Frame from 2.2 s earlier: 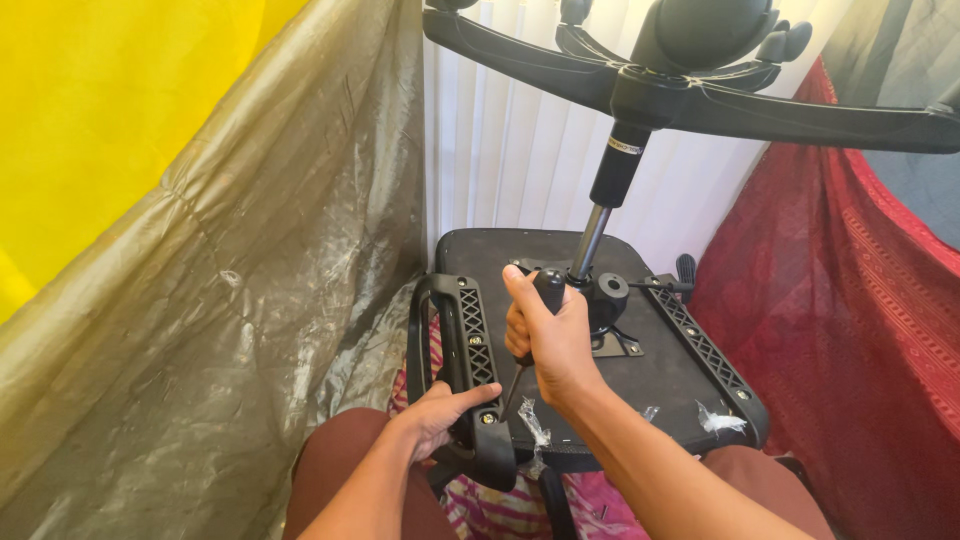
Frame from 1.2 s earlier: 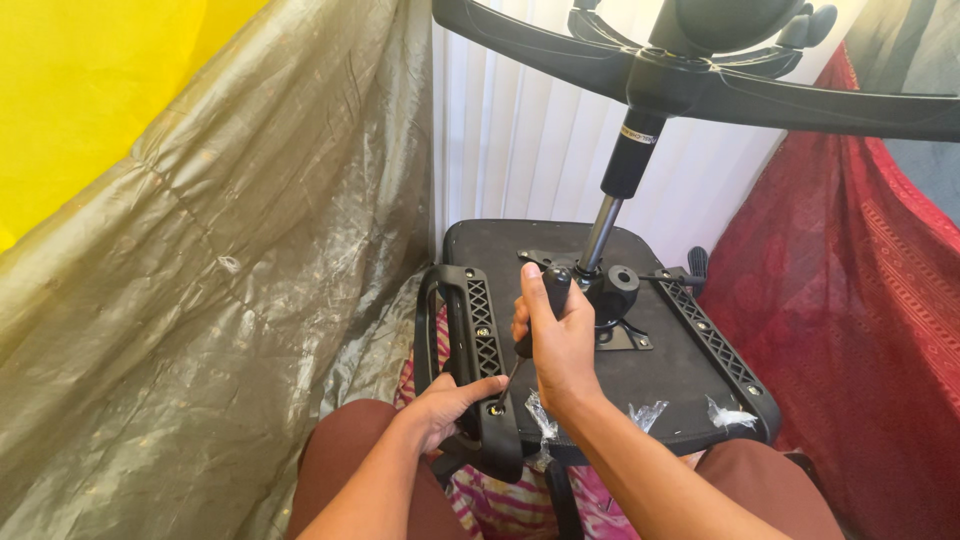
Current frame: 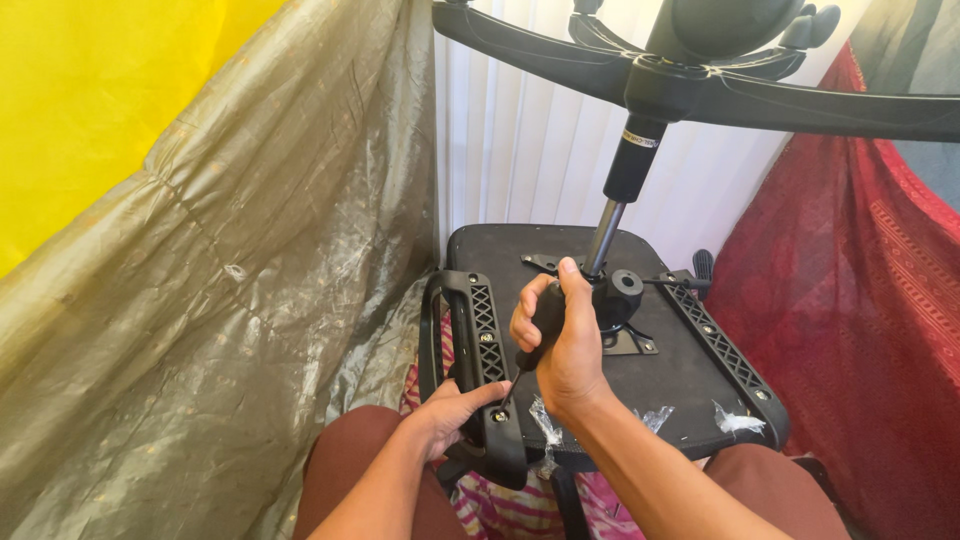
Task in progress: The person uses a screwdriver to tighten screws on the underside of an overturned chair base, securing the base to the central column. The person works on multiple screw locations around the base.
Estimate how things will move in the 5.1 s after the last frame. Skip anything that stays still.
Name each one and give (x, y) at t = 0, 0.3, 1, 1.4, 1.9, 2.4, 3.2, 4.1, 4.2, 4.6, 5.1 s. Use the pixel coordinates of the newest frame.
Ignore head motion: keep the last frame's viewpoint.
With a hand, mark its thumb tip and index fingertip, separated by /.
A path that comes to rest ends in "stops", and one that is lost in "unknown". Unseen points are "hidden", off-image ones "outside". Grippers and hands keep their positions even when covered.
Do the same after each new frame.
black-handled screwdriver: (540, 330) (533, 336) (525, 332) (529, 331) (526, 332) (521, 329) (557, 409) (552, 416) stops
left hand: (506, 387)/(502, 396) (506, 387)/(502, 395) (503, 388)/(502, 396) (504, 389)/(502, 394) (505, 387)/(499, 397) (504, 386)/(502, 395) (498, 399)/(482, 385) (491, 423)/(488, 411) (490, 421)/(491, 410) (492, 422)/(485, 407) (487, 424)/(483, 417)
right hand: (572, 263)/(534, 313) (556, 271)/(527, 317) (541, 266)/(517, 299) (563, 258)/(511, 287) (566, 262)/(502, 297) (566, 259)/(500, 310) (506, 400)/(528, 409) (514, 452)/(521, 423) stops

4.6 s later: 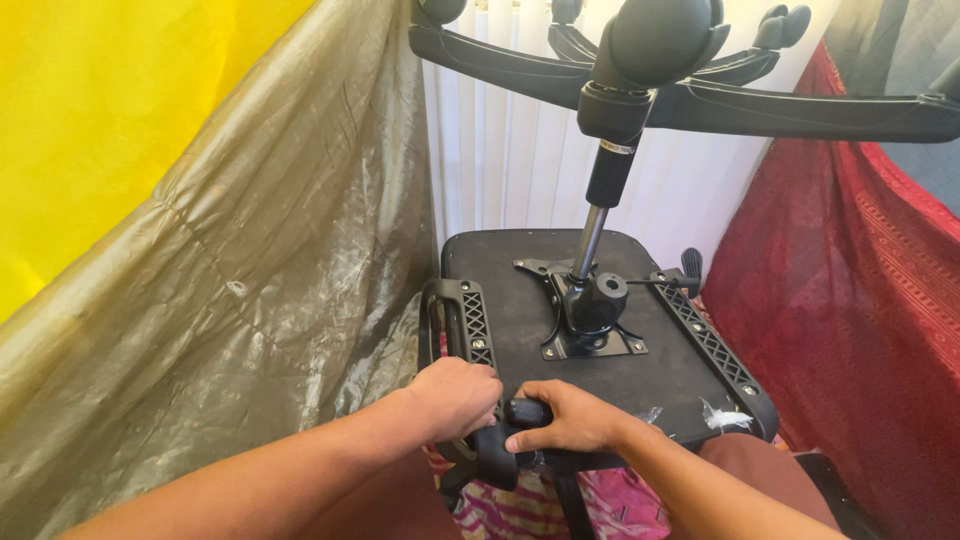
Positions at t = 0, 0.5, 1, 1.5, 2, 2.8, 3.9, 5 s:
black-handled screwdriver: (549, 414) (548, 415) (542, 410) (531, 325) (521, 333) (502, 330) stops
left hand: (489, 423)/(481, 408) (483, 424)/(479, 418) (485, 402)/(466, 409) stops
right hand: (510, 450)/(517, 424) (509, 447)/(518, 426) (501, 425)/(518, 401) (532, 257)/(524, 295) (532, 270)/(516, 302) (516, 284)/(497, 280) (541, 260)/(501, 305) (542, 269)/(500, 295)

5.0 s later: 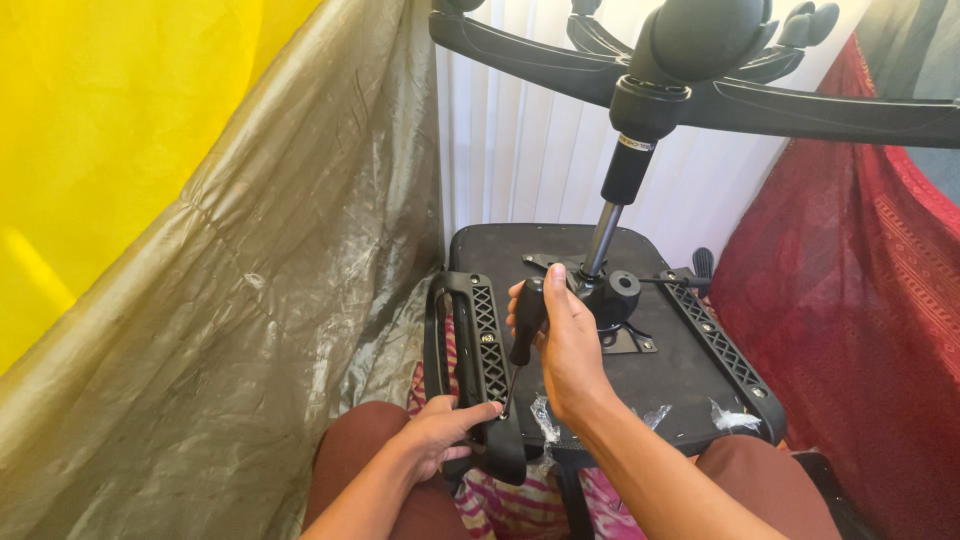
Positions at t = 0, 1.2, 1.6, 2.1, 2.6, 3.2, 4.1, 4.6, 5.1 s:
left hand: (497, 406)/(489, 409) (497, 407)/(495, 413) (488, 391)/(496, 406) (501, 400)/(496, 405) (502, 400)/(496, 407) (492, 386)/(496, 403) (492, 387)/(495, 407) (492, 386)/(482, 397) (488, 396)/(495, 391)
right hand: (561, 270)/(517, 295) (558, 279)/(530, 299) (556, 281)/(541, 303) (539, 281)/(521, 302) (533, 288)/(516, 305) (561, 272)/(539, 295) (581, 268)/(530, 305) (568, 271)/(506, 288) (558, 264)/(502, 309)

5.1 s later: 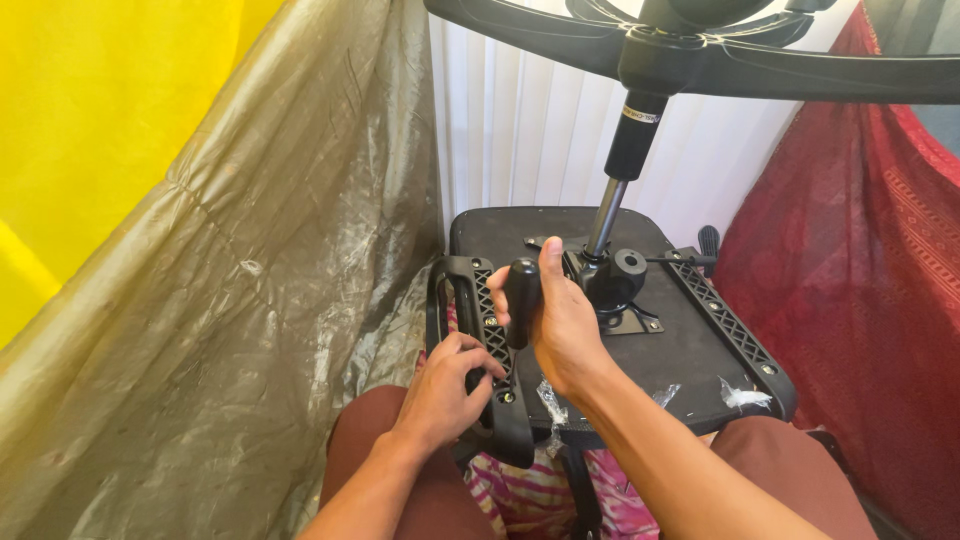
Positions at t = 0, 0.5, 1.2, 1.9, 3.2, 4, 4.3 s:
black-handled screwdriver: (521, 315) (564, 315) (587, 393) (574, 355) (536, 323) stops
left hand: (491, 381)/(498, 375) (497, 398)/(505, 385) (499, 399)/(503, 392) (502, 376)/(507, 363) (516, 368)/(520, 354) stops
right hand: (560, 243)/(503, 290) (610, 236)/(555, 315) (560, 352)/(559, 363) (522, 332)/(547, 352) (553, 271)/(529, 290) (554, 277)/(528, 294) (547, 277)/(536, 281)

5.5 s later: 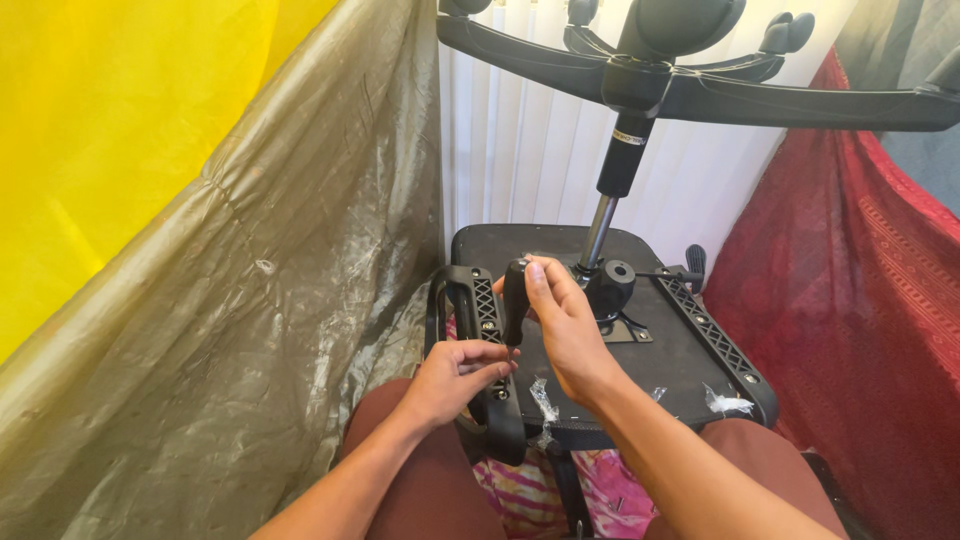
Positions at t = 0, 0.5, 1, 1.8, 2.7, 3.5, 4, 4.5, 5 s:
black-handled screwdriver: (513, 312) (512, 313) (511, 315) (518, 314) (511, 314) (571, 373) (579, 386) (580, 381) (576, 304)
left hand: (506, 370)/(513, 356) (508, 371)/(506, 362) (516, 374)/(506, 366) (516, 374)/(506, 366) (515, 373)/(494, 370) (495, 389)/(493, 392) (489, 399)/(495, 390) (496, 358)/(486, 359) (488, 374)/(479, 381)
right hand: (538, 267)/(508, 280) (521, 275)/(507, 282) (520, 279)/(501, 289) (516, 284)/(503, 287) (509, 285)/(500, 294) (528, 361)/(538, 348) (532, 382)/(548, 372) (533, 372)/(547, 357) (573, 255)/(588, 258)

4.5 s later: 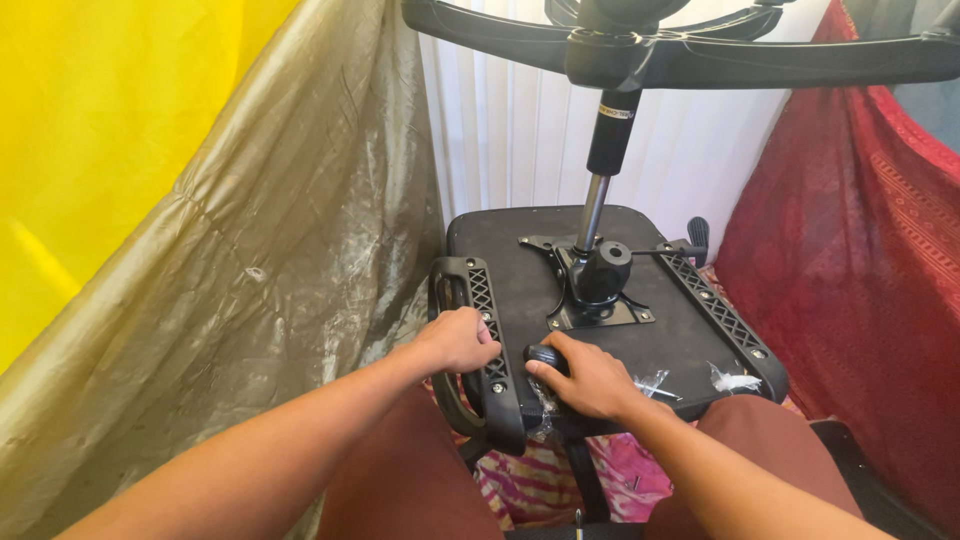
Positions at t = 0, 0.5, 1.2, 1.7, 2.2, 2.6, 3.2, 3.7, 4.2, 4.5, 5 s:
black-handled screwdriver: (578, 369) (566, 292) (584, 330) (589, 363) (591, 369) (591, 359) (610, 349) (633, 359) (637, 355) (631, 355) (592, 308)
small metal screw: (498, 387) (498, 387) (494, 387) (490, 386) (497, 389) (489, 385) (560, 342) (598, 355) (598, 345) (598, 339) hidden
left hand: (492, 350)/(482, 352) (486, 366)/(479, 374) (491, 375)/(477, 380) (485, 373)/(470, 375) (493, 394)/(498, 382) (493, 391)/(486, 380) (557, 337)/(554, 346) (546, 347)/(502, 303) (509, 351)/(462, 319) (502, 348)/(456, 313) (477, 334)/(456, 320)
right hand: (529, 363)/(543, 347) (560, 242)/(577, 244) (603, 298)/(603, 296) (613, 339)/(611, 353) (619, 344)/(620, 359) (624, 335)/(616, 341) (567, 350)/(568, 338) (606, 362)/(611, 352) (616, 354)/(631, 340) (612, 356)/(619, 333) (555, 291)/(569, 297)

